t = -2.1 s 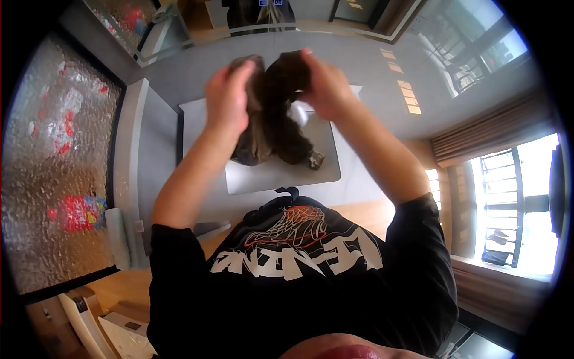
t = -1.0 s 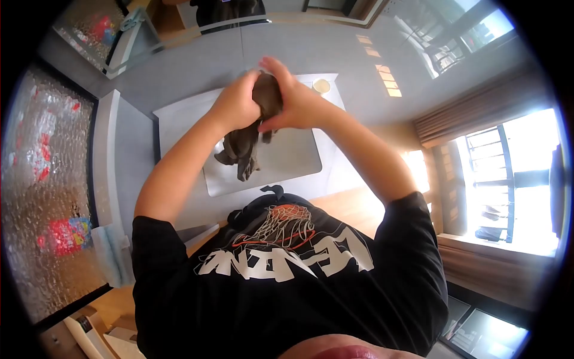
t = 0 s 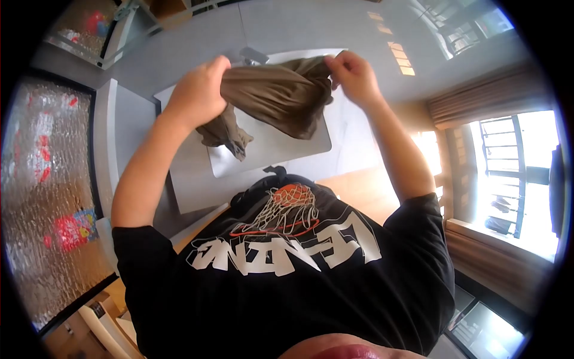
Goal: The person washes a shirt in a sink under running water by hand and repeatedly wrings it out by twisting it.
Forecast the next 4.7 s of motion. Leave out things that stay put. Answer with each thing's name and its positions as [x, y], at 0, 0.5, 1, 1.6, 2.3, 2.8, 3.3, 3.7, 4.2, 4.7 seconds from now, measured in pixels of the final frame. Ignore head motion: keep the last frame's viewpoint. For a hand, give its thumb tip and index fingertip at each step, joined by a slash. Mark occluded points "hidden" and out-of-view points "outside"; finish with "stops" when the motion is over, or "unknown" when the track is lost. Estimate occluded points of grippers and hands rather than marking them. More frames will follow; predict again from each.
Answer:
olive-brown shirt: [265, 97] [263, 81] [266, 62] [261, 100] [261, 100] [261, 100] [266, 100] [265, 99] [269, 107] [266, 93]
left hand: [216, 88]/[225, 68] [237, 56]/[257, 33] [269, 81]/[260, 52] [235, 103]/[251, 85] [256, 111]/[260, 103] [268, 105]/[269, 104] [258, 104]/[265, 89] [257, 110]/[259, 105] [269, 121]/[269, 117] [271, 110]/[269, 79]
right hand: [324, 60]/[331, 73] [274, 81]/[272, 46] [285, 53]/[274, 34] [292, 56]/[262, 83] [273, 104]/[266, 94] [267, 103]/[265, 84] [271, 111]/[262, 114] [274, 105]/[274, 96] [274, 102]/[271, 94] [280, 85]/[267, 78]

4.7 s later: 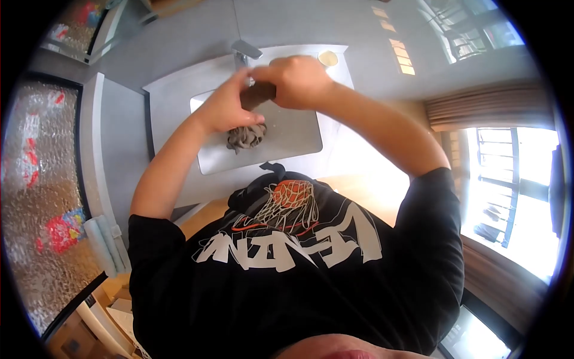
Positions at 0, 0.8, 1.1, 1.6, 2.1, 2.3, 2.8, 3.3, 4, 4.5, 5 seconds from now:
olive-brown shirt: [256, 96] [297, 110] [284, 105] [260, 97] [254, 94] [260, 104] [267, 140] [264, 97] [260, 84] [258, 116] [264, 144]
left hand: [260, 116]/[259, 81] [274, 88]/[270, 71] [259, 86]/[259, 79] [272, 119]/[257, 114] [258, 103]/[247, 113] [247, 122]/[242, 113] [229, 107]/[226, 108] [245, 112]/[240, 101] [273, 104]/[267, 109] [250, 130]/[247, 126] [242, 126]/[241, 113]
right hand: [271, 88]/[257, 80] [350, 72]/[272, 108] [294, 132]/[279, 121] [269, 81]/[265, 79] [267, 98]/[261, 80] [300, 87]/[274, 82] [302, 113]/[249, 140] [296, 112]/[293, 101] [252, 64]/[258, 60] [290, 103]/[283, 107] [295, 174]/[266, 179]

